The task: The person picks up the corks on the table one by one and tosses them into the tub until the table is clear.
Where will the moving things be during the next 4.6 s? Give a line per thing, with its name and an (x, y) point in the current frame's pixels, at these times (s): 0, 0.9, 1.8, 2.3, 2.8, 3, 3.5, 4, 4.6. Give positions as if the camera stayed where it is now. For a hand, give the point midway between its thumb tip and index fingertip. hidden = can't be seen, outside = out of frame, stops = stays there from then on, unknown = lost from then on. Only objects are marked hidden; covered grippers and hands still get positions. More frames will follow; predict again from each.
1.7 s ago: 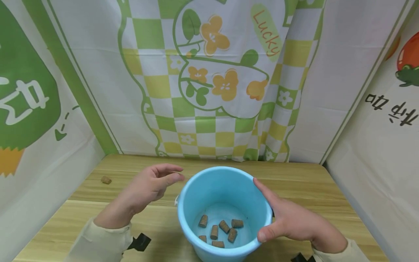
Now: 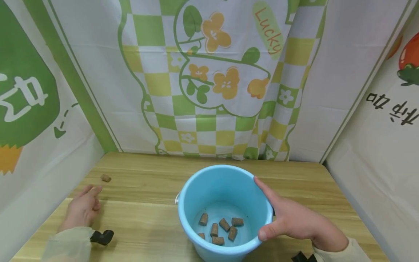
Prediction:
small brown cork: (106, 178) (106, 178) hidden hidden hidden (126, 182) (141, 177) (173, 165) (194, 175)
left hand: (92, 183) (100, 172) (105, 174) (105, 174) (115, 176) (126, 178) (140, 172) (170, 162) (191, 173)

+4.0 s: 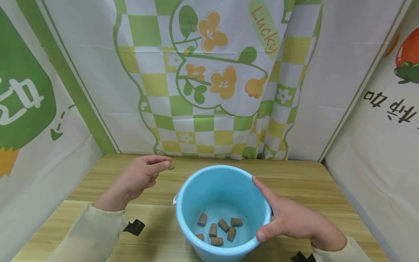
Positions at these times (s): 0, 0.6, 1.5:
small brown cork: (171, 166) (192, 176) hidden
left hand: (168, 163) (189, 174) unknown

